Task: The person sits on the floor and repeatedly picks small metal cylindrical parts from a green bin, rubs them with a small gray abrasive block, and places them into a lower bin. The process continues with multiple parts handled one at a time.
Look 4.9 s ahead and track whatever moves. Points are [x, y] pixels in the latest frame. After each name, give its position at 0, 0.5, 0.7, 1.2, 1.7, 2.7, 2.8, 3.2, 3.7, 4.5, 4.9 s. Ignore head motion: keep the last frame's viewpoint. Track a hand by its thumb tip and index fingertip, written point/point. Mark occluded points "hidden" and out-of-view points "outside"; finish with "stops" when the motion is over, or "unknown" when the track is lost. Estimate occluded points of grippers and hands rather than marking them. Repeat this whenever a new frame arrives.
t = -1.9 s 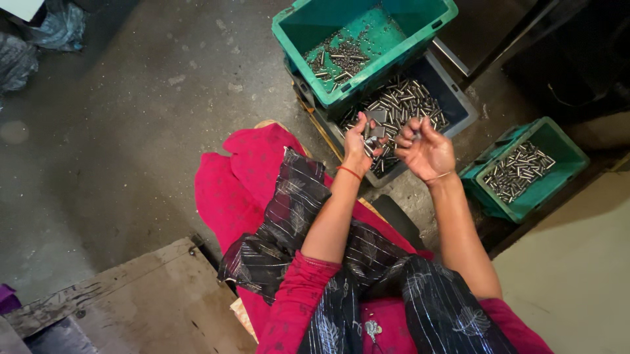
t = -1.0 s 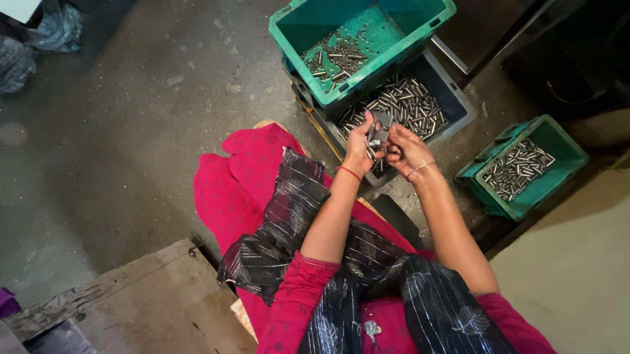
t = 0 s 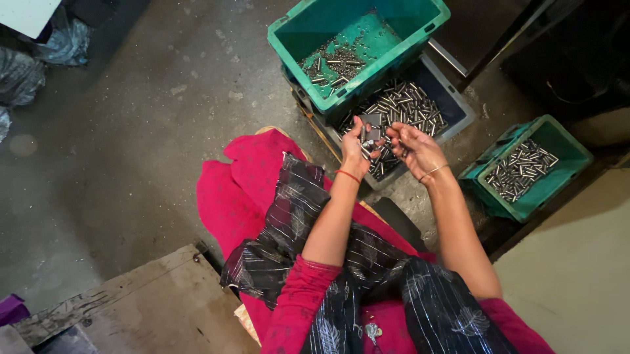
small metal pin: [389, 131] [387, 129] [384, 133] [406, 131] hidden hidden hidden hidden hidden hidden hidden
small metal pin: hidden hidden hidden hidden [402, 134] [387, 132] [386, 135] [395, 133] hidden hidden hidden
small metal pin: hidden hidden hidden hidden hidden hidden hidden hidden [404, 134] [389, 136] hidden
right hand: [404, 133]/[395, 128] [398, 128]/[390, 124] [391, 131]/[386, 127] [403, 149]/[405, 122] [411, 124]/[396, 129] [395, 131]/[388, 128] [391, 133]/[386, 130] [393, 146]/[397, 126] [403, 133]/[404, 126] [392, 139]/[388, 132] [365, 154]/[368, 133]

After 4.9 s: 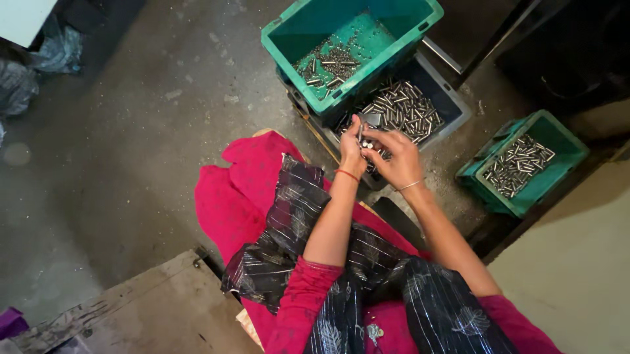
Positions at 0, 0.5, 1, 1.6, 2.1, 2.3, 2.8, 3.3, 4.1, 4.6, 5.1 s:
small gray block: [371, 121] [376, 126] [369, 125] [372, 126] [377, 128] [381, 129] [361, 121] [360, 120] [370, 126] stops
small metal pin: [368, 144] [386, 132] [394, 136] [395, 132] [386, 133] [388, 136] [392, 132] hidden hidden hidden hidden
small metal pin: hidden hidden hidden hidden hidden hidden hidden [371, 148] [379, 131] [396, 133] [381, 136]
left hand: [353, 115]/[361, 126] [361, 115]/[373, 131] [356, 117]/[366, 128] [354, 117]/[367, 131] [365, 115]/[374, 131] [366, 116]/[377, 131] [349, 115]/[359, 124] [346, 114]/[358, 124] [357, 114]/[368, 129] stops
right hand: [364, 152]/[366, 132] [392, 134]/[388, 127] [398, 137]/[393, 132] [398, 133]/[395, 129] [392, 135]/[390, 128] [390, 137]/[387, 130] [395, 140]/[402, 127] [376, 153]/[380, 143] [385, 130]/[381, 125] [392, 141]/[400, 129] [388, 137]/[383, 130]

